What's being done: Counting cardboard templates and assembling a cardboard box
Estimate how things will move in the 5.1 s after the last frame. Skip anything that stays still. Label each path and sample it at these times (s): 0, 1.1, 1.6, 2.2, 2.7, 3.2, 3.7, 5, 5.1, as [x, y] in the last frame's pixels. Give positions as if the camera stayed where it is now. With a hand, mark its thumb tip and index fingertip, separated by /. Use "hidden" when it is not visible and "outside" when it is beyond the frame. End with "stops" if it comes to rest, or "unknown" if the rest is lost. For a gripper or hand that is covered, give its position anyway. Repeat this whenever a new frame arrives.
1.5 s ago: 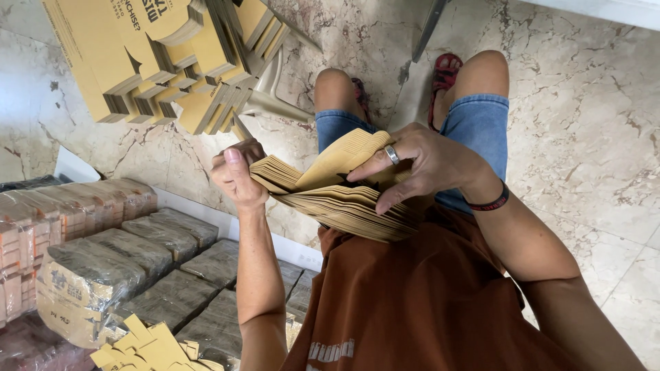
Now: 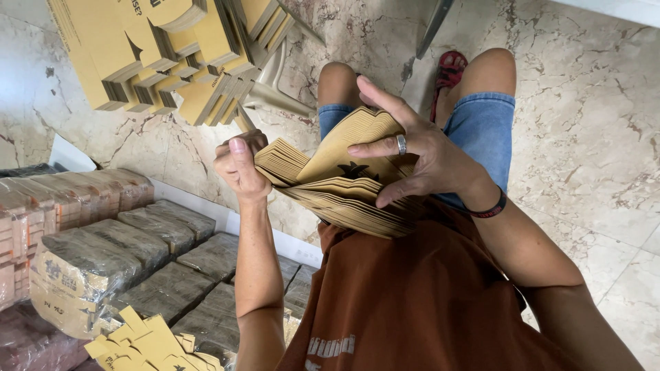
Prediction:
left hand: [238, 141]/[250, 174] [245, 139]/[258, 171] [249, 137]/[252, 170] [243, 134]/[252, 169] [246, 133]/[254, 168] [247, 128]/[251, 166] [248, 132]/[252, 168] [251, 129]/[257, 165] [252, 128]/[255, 165]
right hand: [378, 202]/[355, 154] [372, 209]/[345, 159] [363, 151]/[337, 153] [361, 205]/[337, 159] [366, 199]/[339, 156] [374, 155]/[329, 154] [358, 207]/[335, 158] [364, 168]/[327, 163] [360, 211]/[328, 160]

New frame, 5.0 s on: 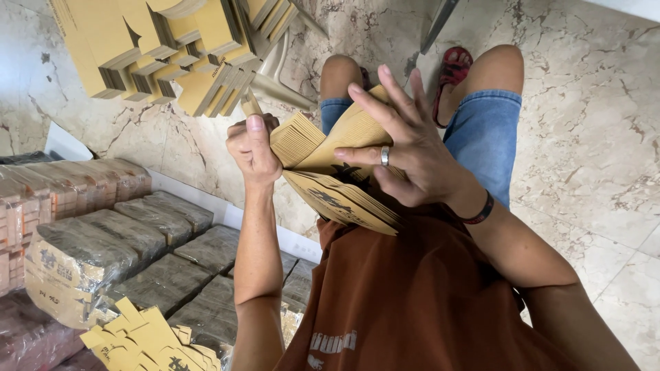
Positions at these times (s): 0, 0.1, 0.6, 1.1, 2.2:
right hand: [372, 164]/[333, 157] [366, 208]/[335, 155] [362, 212]/[337, 160] [363, 203]/[341, 161] [364, 217]/[338, 163]

